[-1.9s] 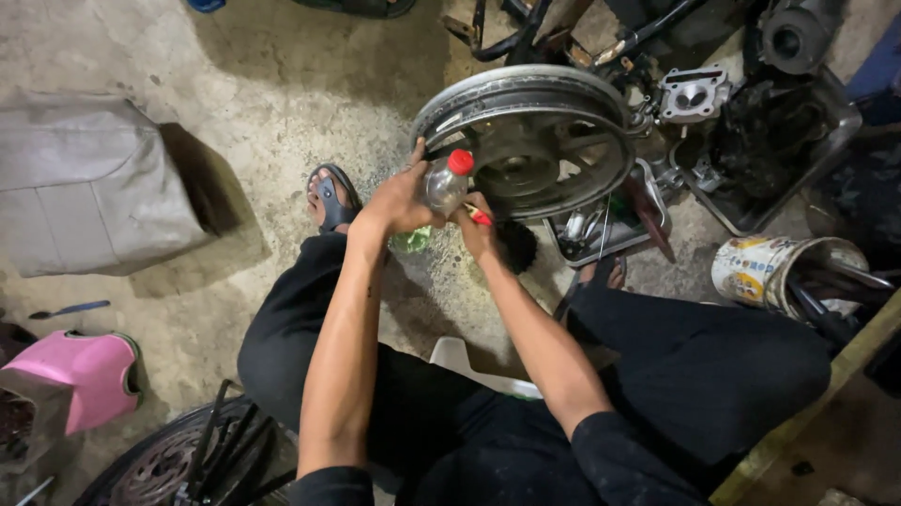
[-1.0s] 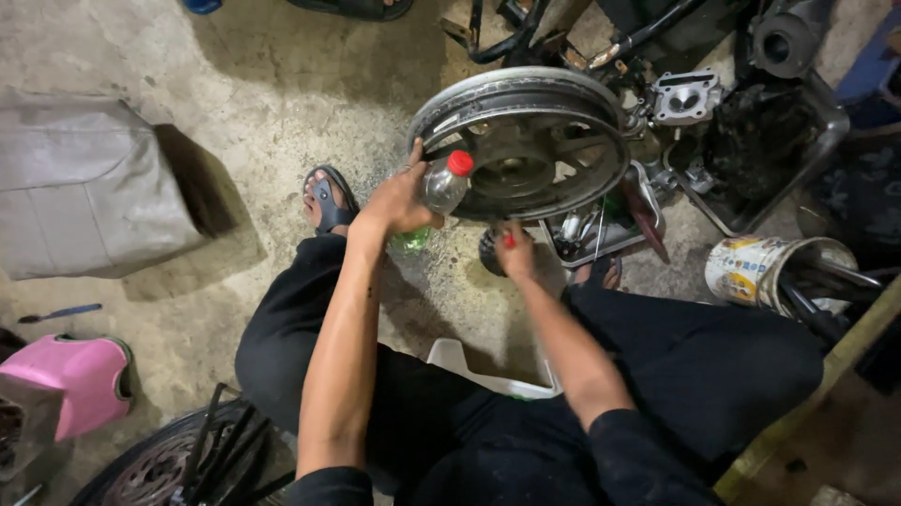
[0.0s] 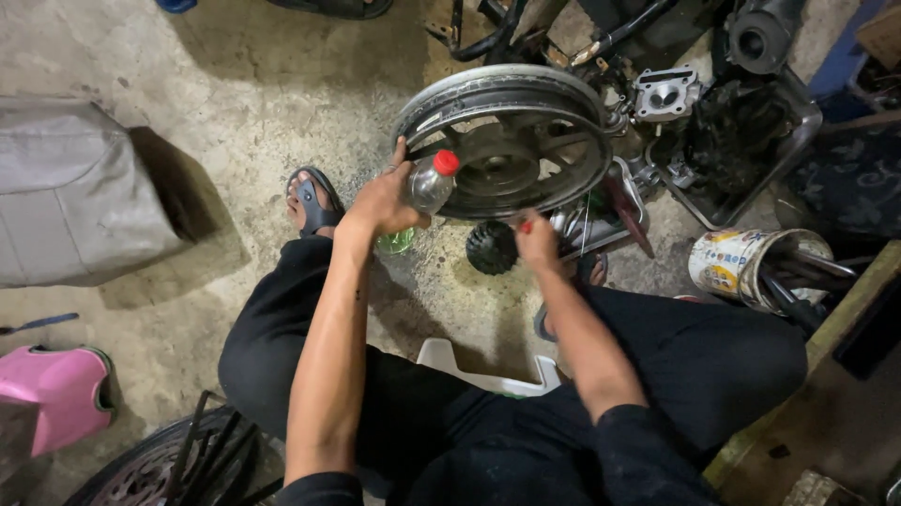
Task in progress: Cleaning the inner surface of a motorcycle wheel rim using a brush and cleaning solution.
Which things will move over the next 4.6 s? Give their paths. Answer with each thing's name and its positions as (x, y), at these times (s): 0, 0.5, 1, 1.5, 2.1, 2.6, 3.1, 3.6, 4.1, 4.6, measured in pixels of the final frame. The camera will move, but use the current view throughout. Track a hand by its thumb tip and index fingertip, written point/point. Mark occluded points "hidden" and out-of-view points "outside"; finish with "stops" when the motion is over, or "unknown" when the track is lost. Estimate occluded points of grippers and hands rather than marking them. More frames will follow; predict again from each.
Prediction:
small brush with red-tipped wooden handle: (528, 222) (489, 223) (539, 213) (521, 215) (493, 225) (534, 215) (536, 224) (500, 234) (542, 228) (537, 223)
right hand: (516, 225)/(520, 221) (486, 228)/(487, 220) (533, 221)/(539, 210) (514, 217)/(515, 214) (487, 229)/(486, 223) (532, 218)/(538, 207) (524, 227)/(528, 219) (496, 238)/(498, 230) (536, 237)/(543, 214) (525, 228)/(528, 223)

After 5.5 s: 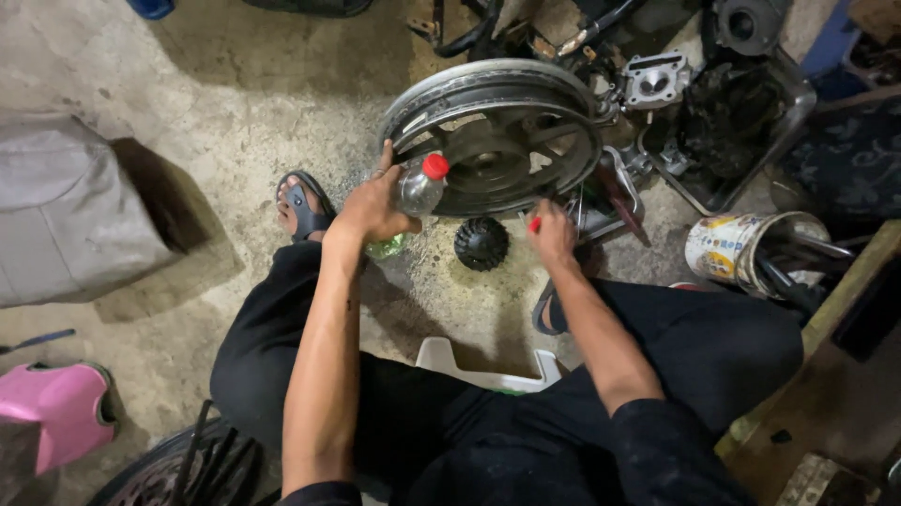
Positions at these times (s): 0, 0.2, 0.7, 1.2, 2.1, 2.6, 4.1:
small brush with red-tipped wooden handle: (538, 215) (499, 227) (540, 220) (509, 233) (536, 218) (493, 234) (518, 224)
right hand: (531, 220)/(535, 212) (493, 231)/(497, 228) (534, 224)/(539, 212) (499, 236)/(500, 223) (528, 227)/(534, 217) (487, 242)/(486, 226) (512, 227)/(514, 215)

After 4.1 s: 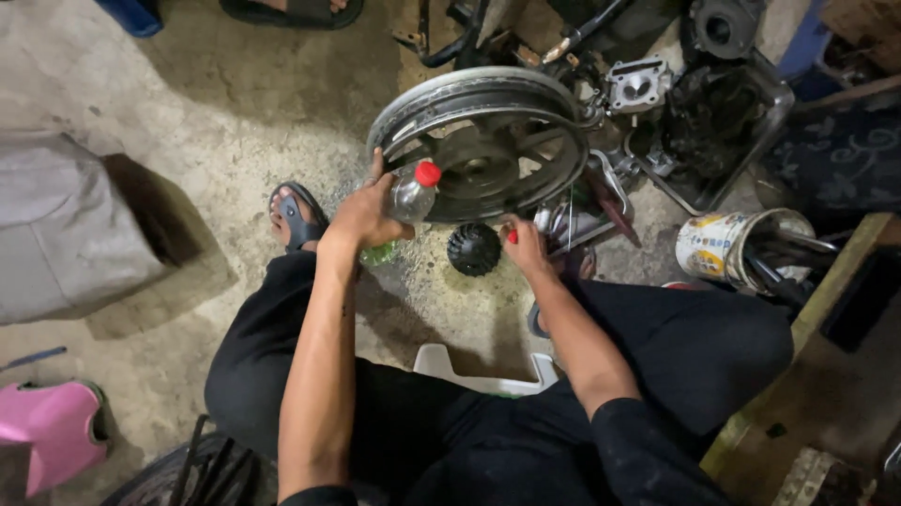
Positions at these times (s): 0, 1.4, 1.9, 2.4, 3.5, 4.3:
small brush with red-tipped wooden handle: (511, 229) (544, 218) (511, 219) (527, 224) (535, 193) (532, 205)
right hand: (506, 233)/(507, 220) (541, 208)/(542, 202) (502, 225)/(505, 220) (523, 230)/(526, 213) (525, 189)/(526, 182) (523, 207)/(528, 198)

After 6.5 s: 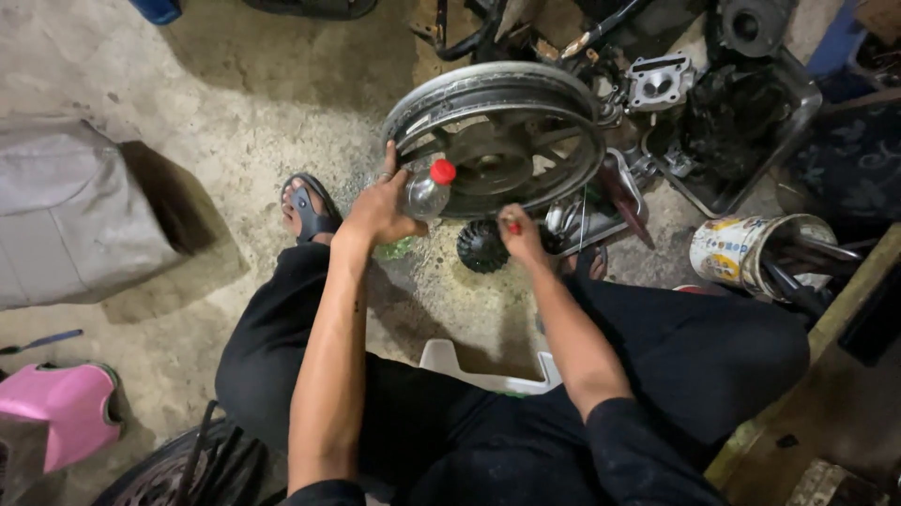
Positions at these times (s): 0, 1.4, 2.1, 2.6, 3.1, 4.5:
small brush with red-tipped wooden handle: (510, 222) (478, 223) (554, 207) (516, 214) (593, 200) (570, 212)
left hand: (422, 227)/(414, 180) (422, 226)/(414, 179) (422, 224)/(414, 176) (429, 224)/(420, 171) (435, 222)/(424, 171) (435, 201)/(455, 173)
right hand: (510, 214)/(513, 213) (466, 226)/(465, 219) (552, 201)/(554, 194) (508, 209)/(509, 206) (575, 194)/(572, 182) (567, 211)/(560, 200)

